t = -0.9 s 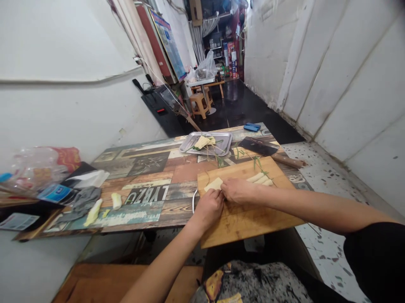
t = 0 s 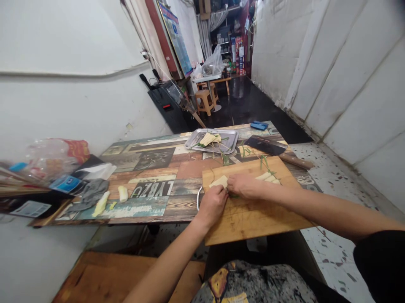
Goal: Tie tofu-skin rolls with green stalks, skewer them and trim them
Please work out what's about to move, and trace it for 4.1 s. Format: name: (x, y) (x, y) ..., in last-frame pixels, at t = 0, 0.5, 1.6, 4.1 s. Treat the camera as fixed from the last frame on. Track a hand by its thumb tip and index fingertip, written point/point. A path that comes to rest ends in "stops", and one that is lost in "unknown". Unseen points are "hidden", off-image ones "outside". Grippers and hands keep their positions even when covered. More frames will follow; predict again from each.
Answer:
left hand: (227, 193)/(227, 195) (226, 199)/(226, 205) (223, 199)/(224, 194) (218, 198)/(220, 196)
right hand: (231, 191)/(235, 194) (227, 201)/(228, 199) (229, 196)/(228, 201) (225, 195)/(227, 199)

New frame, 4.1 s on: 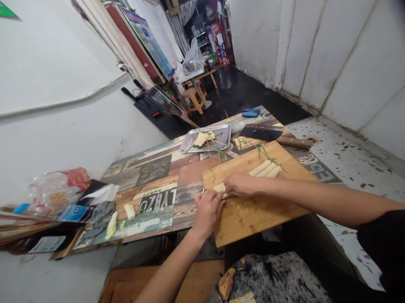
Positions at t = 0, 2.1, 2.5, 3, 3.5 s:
tofu-skin sheet rolled around greens: (220, 189) (223, 184) (222, 181) (226, 179) (242, 161)
left hand: (222, 198)/(224, 195) (224, 187)/(225, 187) (224, 184)/(222, 187) (223, 183)/(222, 185) (241, 165)/(241, 170)

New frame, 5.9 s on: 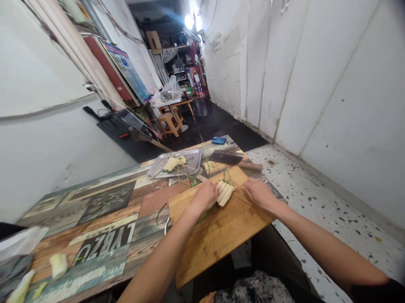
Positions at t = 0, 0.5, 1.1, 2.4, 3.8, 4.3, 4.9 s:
bamboo skewer: (242, 195) (246, 203) (251, 201) (247, 219) (240, 218) (240, 218) (237, 215)
left hand: (220, 186)/(217, 194) (224, 201)/(215, 187) (222, 203)/(216, 189) stops
right hand: (243, 188)/(245, 193) (248, 183)/(247, 182) (270, 210)/(264, 207) (284, 248)/(267, 234) (275, 251)/(256, 230) (269, 244)/(254, 227) (265, 238)/(250, 222)

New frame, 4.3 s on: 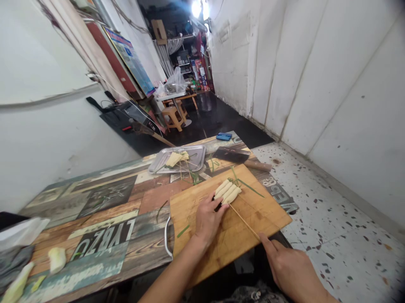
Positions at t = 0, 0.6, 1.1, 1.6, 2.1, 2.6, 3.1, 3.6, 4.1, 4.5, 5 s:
row of tofu-skin rolls: (228, 192) (227, 192) (228, 191) (227, 191) (227, 192) (232, 191) (232, 191) (232, 191) (232, 191) (232, 191) (225, 200)
bamboo skewer: (245, 221) (242, 218) (241, 215) (239, 213) (235, 210) (255, 223) (255, 223) (255, 223) (255, 223) (255, 223) (222, 228)
cleaver with wooden handle: (237, 157) (237, 157) (237, 157) (237, 157) (237, 157) (237, 157) (236, 152) (249, 176) (249, 182) (248, 183) (240, 156)
left hand: (225, 204)/(223, 198) (225, 204)/(224, 198) (225, 204)/(223, 198) (224, 204)/(224, 198) (227, 203)/(223, 198) (233, 196)/(231, 191) (234, 195)/(231, 187) (235, 195)/(231, 186) (235, 195)/(233, 188) (235, 196)/(232, 188) (220, 206)/(224, 180)
right hand: (277, 253)/(261, 233) (274, 247)/(256, 228) (270, 238)/(253, 224) (264, 233)/(248, 220) (251, 223)/(240, 211) (256, 166)/(256, 166) (252, 158)/(249, 152) (273, 183)/(279, 188) (274, 187)/(278, 191) (269, 186)/(272, 189) (264, 171)/(268, 175)

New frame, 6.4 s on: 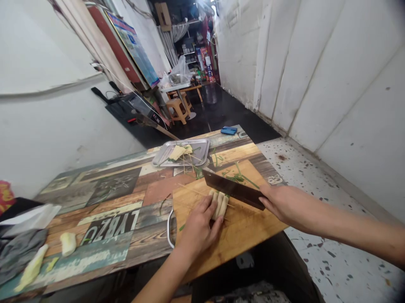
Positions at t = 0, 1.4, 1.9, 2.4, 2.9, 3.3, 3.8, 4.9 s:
row of tofu-skin rolls: (218, 205) (217, 210) (136, 197) (131, 202) stops
bamboo skewer: (200, 194) (200, 201) (106, 213) stops
cleaver with wooden handle: (235, 190) (246, 170) (260, 181) (262, 182) (265, 182) (269, 172) (233, 193) (220, 195)
double-skewered tofu-skin rolls: (177, 153) (177, 153) (177, 153) (176, 153) (183, 161) (190, 169) (211, 215) (214, 215)
left hand: (219, 215)/(220, 201) (189, 216)/(206, 192) (137, 214)/(129, 211) (179, 157)/(169, 160) unknown
right hand: (262, 197)/(264, 199) (268, 185)/(277, 192) (275, 203)/(283, 211) (277, 203)/(277, 201) (279, 203)/(278, 200) (287, 194)/(296, 204) (262, 202)/(267, 204) (243, 193)/(248, 192)

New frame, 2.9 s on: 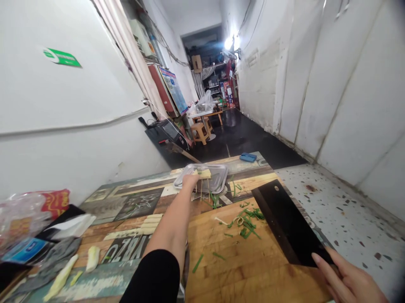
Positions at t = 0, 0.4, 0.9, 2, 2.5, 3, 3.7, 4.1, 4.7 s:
cleaver with wooden handle: (290, 225) (296, 216) (253, 236) (237, 233) (253, 210) (257, 223) (233, 233) (233, 241) (219, 233)
double-skewered tofu-skin rolls: (201, 188) (208, 199) (226, 258) (230, 258) (225, 259) (193, 233) (216, 248) stops
right hand: (313, 260)/(311, 253) (322, 253)/(338, 269) (289, 257)/(296, 260) (264, 237)/(270, 236) (283, 230)/(289, 234) (289, 245)/(297, 253) (258, 250)/(262, 253) (259, 252)/(262, 257) (240, 240)/(244, 241)

